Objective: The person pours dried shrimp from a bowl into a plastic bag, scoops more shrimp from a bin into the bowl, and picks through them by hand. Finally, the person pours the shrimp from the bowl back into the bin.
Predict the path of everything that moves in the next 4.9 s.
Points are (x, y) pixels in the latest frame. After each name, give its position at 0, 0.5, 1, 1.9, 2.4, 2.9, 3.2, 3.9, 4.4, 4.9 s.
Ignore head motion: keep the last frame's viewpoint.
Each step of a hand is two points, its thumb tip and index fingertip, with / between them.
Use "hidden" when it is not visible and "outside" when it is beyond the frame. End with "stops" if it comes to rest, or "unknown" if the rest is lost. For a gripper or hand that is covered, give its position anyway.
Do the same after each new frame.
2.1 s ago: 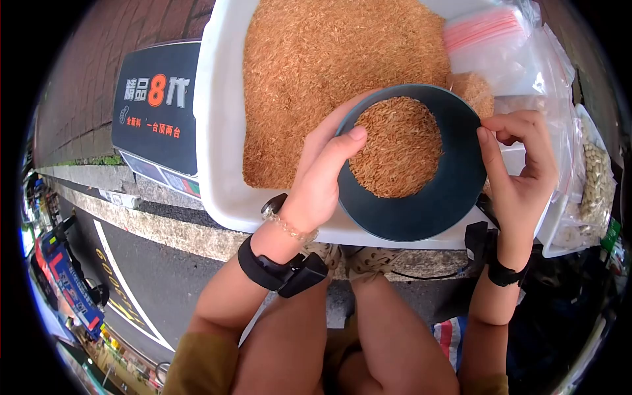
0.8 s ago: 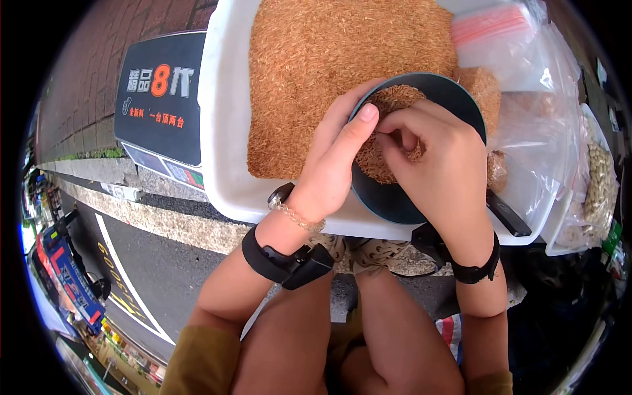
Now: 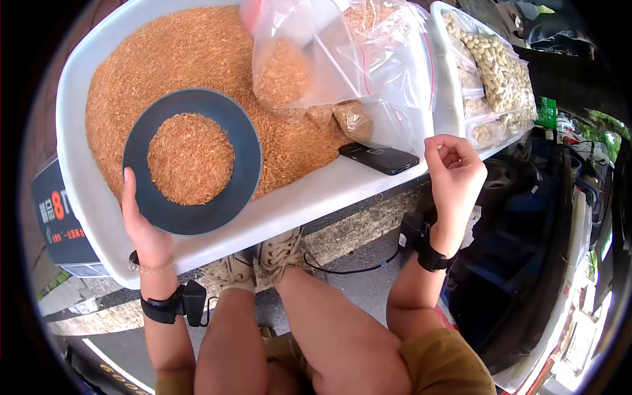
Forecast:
dark teal bowl: (193, 161) (193, 162) (176, 161) (168, 165) (184, 156) (193, 132) stops
left hand: (127, 180)/(141, 155) (125, 182)/(138, 156) (111, 181)/(135, 148) (108, 186)/(127, 150) (121, 178)/(142, 140) (171, 188)/(153, 144) (170, 185)/(155, 145) (169, 192)/(147, 144) (170, 191)/(150, 146) (169, 193)/(144, 144)
right hand: (432, 143)/(435, 144) (426, 130)/(428, 127) (269, 129)/(269, 130) (254, 126)/(227, 109) (255, 117)/(238, 107) (235, 171)/(242, 118) (238, 170)/(239, 110) stops

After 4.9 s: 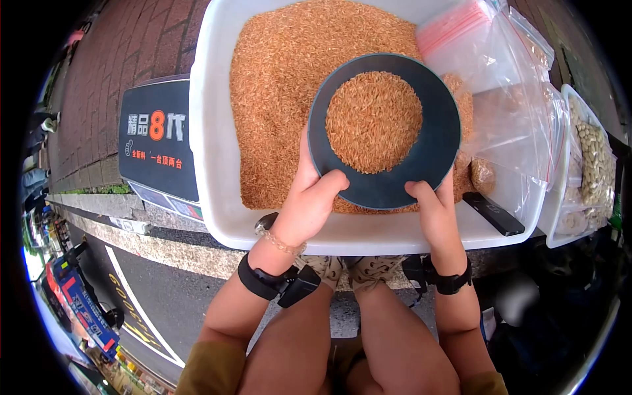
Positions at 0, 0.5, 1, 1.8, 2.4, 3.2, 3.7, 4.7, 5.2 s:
left hand: (341, 178)/(322, 117) (341, 169)/(340, 136) (339, 169)/(334, 131) (344, 173)/(326, 116) (347, 179)/(330, 127) (346, 179)/(333, 125) (343, 177)/(334, 125) (340, 173)/(329, 132) (343, 178)/(336, 130)
right hand: (413, 183)/(428, 133) (422, 183)/(431, 147) (415, 180)/(418, 142) (415, 183)/(427, 134) (414, 182)/(424, 138) (416, 182)/(427, 136) (416, 183)/(426, 137) (414, 180)/(419, 140) (414, 181)/(418, 140)

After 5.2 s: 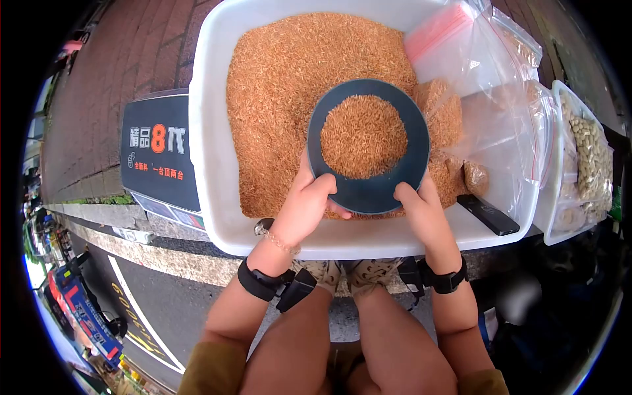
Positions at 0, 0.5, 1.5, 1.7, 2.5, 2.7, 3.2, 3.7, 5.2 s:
dark teal bowl: (368, 146) (375, 146) (378, 143) (375, 140) (412, 128) (413, 127) (401, 138) (554, 169) (587, 118)
left hand: (334, 186)/(327, 140) (335, 183)/(336, 149) (331, 187)/(320, 138) (332, 182)/(323, 132) (377, 204)/(370, 155) (365, 211)/(361, 183) (361, 205)/(363, 187) (369, 166)/(399, 129) (498, 120)/(493, 88)
right hand: (403, 186)/(407, 147) (406, 184)/(405, 152) (405, 187)/(405, 162) (399, 184)/(404, 155) (437, 172)/(433, 144) (438, 176)/(436, 146) (434, 171)/(421, 149) (570, 235)/(569, 187) (572, 174)/(588, 144)

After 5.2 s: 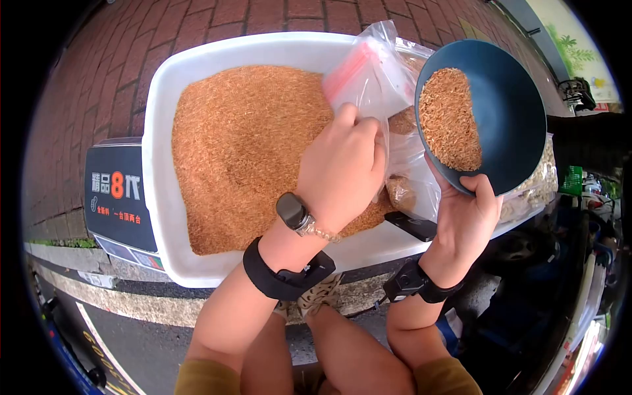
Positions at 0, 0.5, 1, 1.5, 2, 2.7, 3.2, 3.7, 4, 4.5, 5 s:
dark teal bowl: (480, 118) (464, 124) (458, 120) (443, 120) (438, 119) (458, 126) (270, 138) (268, 170) (287, 175) (284, 178) (281, 183)
clear zip bag of dried shrimp: (395, 143) (391, 136) (391, 143) (382, 158) (381, 162) (391, 143) stops
left hand: (383, 146)/(377, 119) (402, 153)/(394, 112) (377, 132)/(374, 90) (376, 128)/(378, 79) (374, 130)/(373, 78) (373, 128)/(373, 84) (188, 165)/(189, 153) (205, 187)/(203, 171) (192, 186)/(197, 170) (250, 209)/(237, 161) (244, 223)/(230, 167)
right hand: (467, 173)/(486, 141) (449, 178)/(478, 149) (444, 178)/(506, 156) (436, 181)/(499, 156) (436, 185)/(508, 160) (450, 189)/(522, 176) (320, 161)/(320, 97) (291, 183)/(295, 136) (322, 188)/(317, 149) (306, 221)/(300, 195) (319, 206)/(324, 169)

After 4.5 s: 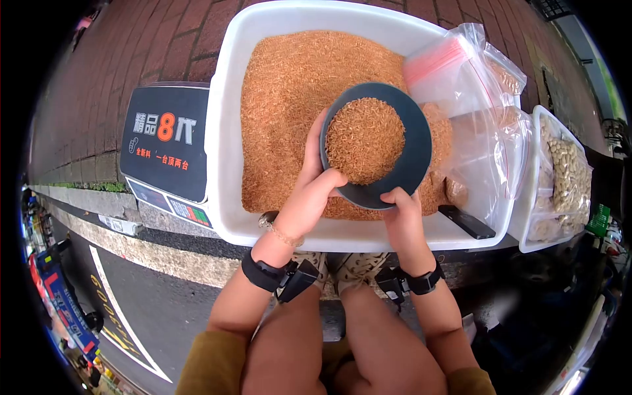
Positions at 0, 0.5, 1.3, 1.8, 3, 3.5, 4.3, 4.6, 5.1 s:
dark teal bowl: (375, 146) (369, 151) (365, 150) (365, 152) (367, 150) (362, 175) (363, 149) stops
left hand: (341, 169)/(330, 119) (325, 184)/(315, 123) (319, 172)/(314, 120) (320, 177)/(313, 122) (323, 179)/(313, 120) (323, 172)/(329, 128) (327, 177)/(321, 129) (327, 177)/(320, 129) (326, 179)/(313, 128)
right hand: (384, 194)/(379, 168) (403, 181)/(408, 147) (395, 187)/(410, 139) (396, 189)/(410, 144) (401, 190)/(407, 150) (416, 167)/(398, 153) (388, 189)/(401, 145) stops

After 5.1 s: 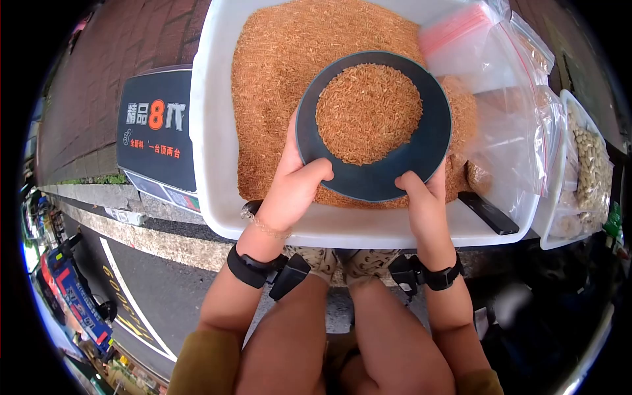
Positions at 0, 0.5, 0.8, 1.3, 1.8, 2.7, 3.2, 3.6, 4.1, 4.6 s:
dark teal bowl: (373, 125) (376, 129) (377, 132) (374, 129) (367, 128) (369, 132) (373, 127) (374, 126) (372, 127) (387, 187)
left hand: (326, 164)/(310, 102) (326, 165)/(314, 106) (326, 170)/(312, 108) (325, 167)/(310, 105) (312, 156)/(310, 105) (335, 166)/(332, 122) (327, 161)/(308, 90) (325, 163)/(307, 99) (322, 165)/(306, 99) unknown
right hand: (404, 177)/(422, 124) (404, 176)/(424, 123) (407, 180)/(426, 126) (405, 178)/(422, 123) (414, 168)/(423, 123) (394, 179)/(392, 141) (399, 173)/(398, 143) (400, 174)/(403, 145) (400, 176)/(402, 141) (430, 142)/(436, 121)

